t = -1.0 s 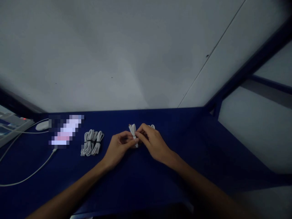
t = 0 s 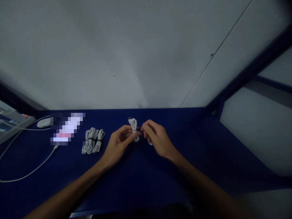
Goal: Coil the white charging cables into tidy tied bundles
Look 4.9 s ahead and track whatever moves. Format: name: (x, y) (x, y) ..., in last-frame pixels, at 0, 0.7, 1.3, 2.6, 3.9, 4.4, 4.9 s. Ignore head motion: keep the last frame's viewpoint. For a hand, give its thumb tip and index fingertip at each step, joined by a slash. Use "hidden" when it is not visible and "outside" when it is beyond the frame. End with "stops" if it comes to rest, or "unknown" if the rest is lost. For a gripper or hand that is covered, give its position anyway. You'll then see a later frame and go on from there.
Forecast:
right hand: (143, 125)/(142, 133) (138, 132)/(139, 137) (143, 131)/(139, 137) (142, 132)/(136, 135) (140, 134)/(137, 139) (140, 131)/(137, 138) (144, 133)/(137, 138)

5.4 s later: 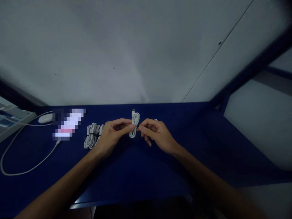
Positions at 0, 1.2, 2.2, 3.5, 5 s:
white charging cable: (135, 125) (134, 124) (132, 123) (131, 124) (114, 125)
black twist tie: (136, 127) (138, 125) (144, 117) (137, 126) (137, 126)
right hand: (139, 128)/(139, 132) (142, 128)/(136, 126) (147, 119)/(145, 119) (139, 126)/(138, 125) (142, 125)/(140, 126)

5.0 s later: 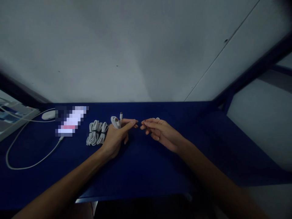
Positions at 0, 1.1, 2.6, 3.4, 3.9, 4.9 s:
left hand: (136, 120)/(137, 123) (137, 123)/(137, 124) (136, 122)/(137, 122) (138, 124)/(134, 114) (137, 124)/(134, 118) (133, 120)/(133, 118)
right hand: (144, 123)/(142, 124) (139, 131)/(138, 131) (194, 105)/(193, 108) (137, 129)/(138, 131) (140, 129)/(137, 132) (145, 127)/(143, 129)

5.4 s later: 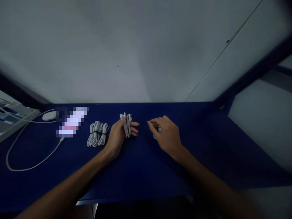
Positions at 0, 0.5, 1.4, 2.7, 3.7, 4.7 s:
white charging cable: (126, 125) (130, 129) (137, 128) (141, 131) (138, 131) (139, 128)
left hand: (127, 117)/(134, 118) (133, 122)/(139, 117) (133, 119)/(140, 119) (137, 122)/(141, 122) (138, 122)/(142, 121) (137, 123)/(139, 122)
right hand: (149, 123)/(149, 126) (133, 123)/(133, 128) (146, 117)/(144, 121) (141, 121)/(139, 128) (138, 125)/(135, 128) (138, 125)/(135, 127)

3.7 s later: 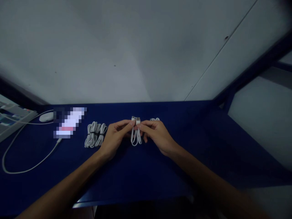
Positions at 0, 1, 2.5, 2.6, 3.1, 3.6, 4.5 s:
right hand: (137, 125)/(133, 129) (136, 125)/(134, 127) (138, 124)/(134, 128) (138, 124)/(134, 128) (136, 125)/(135, 131) (136, 125)/(140, 132) (137, 125)/(140, 132)

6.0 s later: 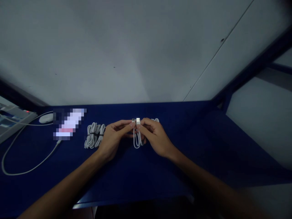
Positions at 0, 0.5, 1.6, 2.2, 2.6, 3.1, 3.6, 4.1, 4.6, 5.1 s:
left hand: (135, 124)/(136, 122) (134, 123)/(134, 122) (128, 119)/(134, 119) (132, 121)/(134, 121) (132, 122)/(136, 121) (133, 122)/(136, 121) (134, 122)/(138, 120) (135, 122)/(138, 121) (136, 125)/(138, 120) (136, 125)/(138, 120)
right hand: (136, 126)/(139, 132) (136, 125)/(136, 129) (142, 118)/(136, 123) (138, 123)/(135, 122) (138, 123)/(135, 121) (137, 124)/(138, 125) stops

